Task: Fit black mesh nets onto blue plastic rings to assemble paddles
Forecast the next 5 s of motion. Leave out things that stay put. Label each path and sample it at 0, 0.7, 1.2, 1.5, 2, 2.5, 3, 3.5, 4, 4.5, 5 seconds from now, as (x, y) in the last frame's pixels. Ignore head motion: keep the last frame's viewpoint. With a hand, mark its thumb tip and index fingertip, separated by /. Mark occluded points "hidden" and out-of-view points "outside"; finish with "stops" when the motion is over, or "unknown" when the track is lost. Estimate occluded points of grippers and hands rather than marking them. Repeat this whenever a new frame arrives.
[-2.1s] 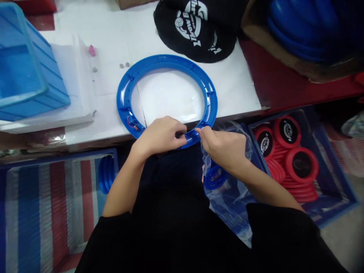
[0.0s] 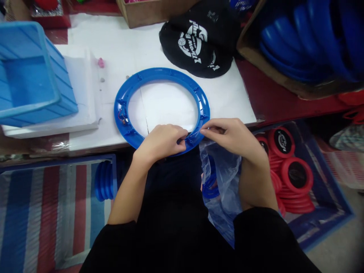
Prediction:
left hand: (178, 142)/(178, 146) (179, 142)/(177, 145) (179, 142)/(177, 146) (188, 138)/(185, 140) (187, 139)/(184, 142) (186, 138)/(183, 139) (180, 143)/(179, 146) (178, 143)/(176, 147) (182, 139)/(181, 141) (178, 142)/(178, 145) (178, 142)/(177, 146)
right hand: (200, 131)/(201, 135) (192, 132)/(204, 138) (193, 133)/(206, 137) (193, 133)/(205, 138) (199, 126)/(203, 130) (193, 134)/(195, 132) (192, 132)/(196, 132) (191, 131)/(187, 129) (190, 135)/(187, 135) (193, 129)/(200, 132) (192, 132)/(201, 137)

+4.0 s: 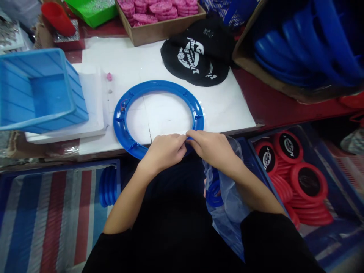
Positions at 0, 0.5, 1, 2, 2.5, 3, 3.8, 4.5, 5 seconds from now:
left hand: (182, 143)/(182, 145) (179, 145)/(179, 149) (179, 146)/(178, 150) (178, 147)/(177, 150) (178, 146)/(177, 150) (179, 148)/(178, 151) (179, 148)/(177, 151) (184, 144)/(183, 146) (184, 145)/(180, 149)
right hand: (190, 139)/(188, 140) (192, 133)/(200, 136) (192, 136)/(201, 141) (191, 137)/(200, 143) (193, 136)/(198, 139) (192, 136)/(198, 141) (191, 139)/(199, 143) (197, 137)/(201, 140) (195, 137)/(197, 139)

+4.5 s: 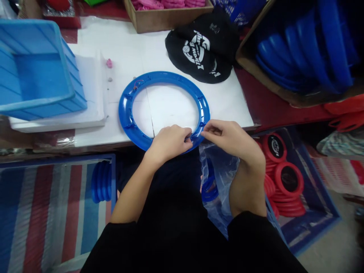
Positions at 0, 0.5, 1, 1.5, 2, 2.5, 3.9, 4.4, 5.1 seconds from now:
right hand: (201, 133)/(204, 136) (198, 133)/(200, 135) (200, 136)/(200, 139) (199, 127)/(203, 131) (197, 132)/(200, 136) (201, 126)/(202, 131) (198, 128)/(194, 124) (192, 135)/(192, 136) (196, 130)/(197, 128)

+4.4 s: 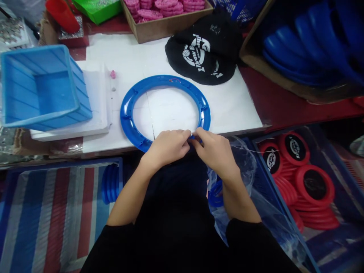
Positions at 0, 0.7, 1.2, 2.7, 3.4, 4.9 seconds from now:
left hand: (185, 142)/(186, 143) (181, 145)/(181, 148) (182, 145)/(181, 148) (182, 146)/(186, 145) (181, 144)/(190, 137) (186, 141)/(186, 144)
right hand: (193, 139)/(193, 140) (197, 134)/(198, 131) (197, 135)/(200, 138) (201, 129)/(201, 130) (201, 128)/(194, 120) (201, 128)/(196, 130)

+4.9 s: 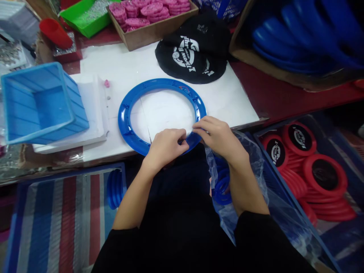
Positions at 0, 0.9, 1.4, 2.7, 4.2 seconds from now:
right hand: (195, 128)/(190, 131) (190, 138)/(184, 136) (193, 135)/(185, 135) (191, 136)/(185, 135) (193, 138)/(190, 138)

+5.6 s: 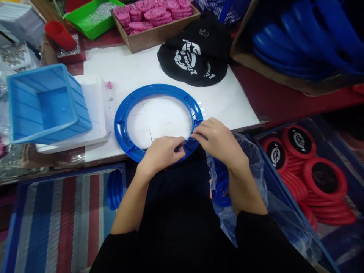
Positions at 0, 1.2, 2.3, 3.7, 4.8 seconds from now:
left hand: (180, 149)/(180, 152) (179, 149)/(178, 153) (179, 147)/(183, 150) (181, 147)/(189, 142) (181, 146)/(188, 145)

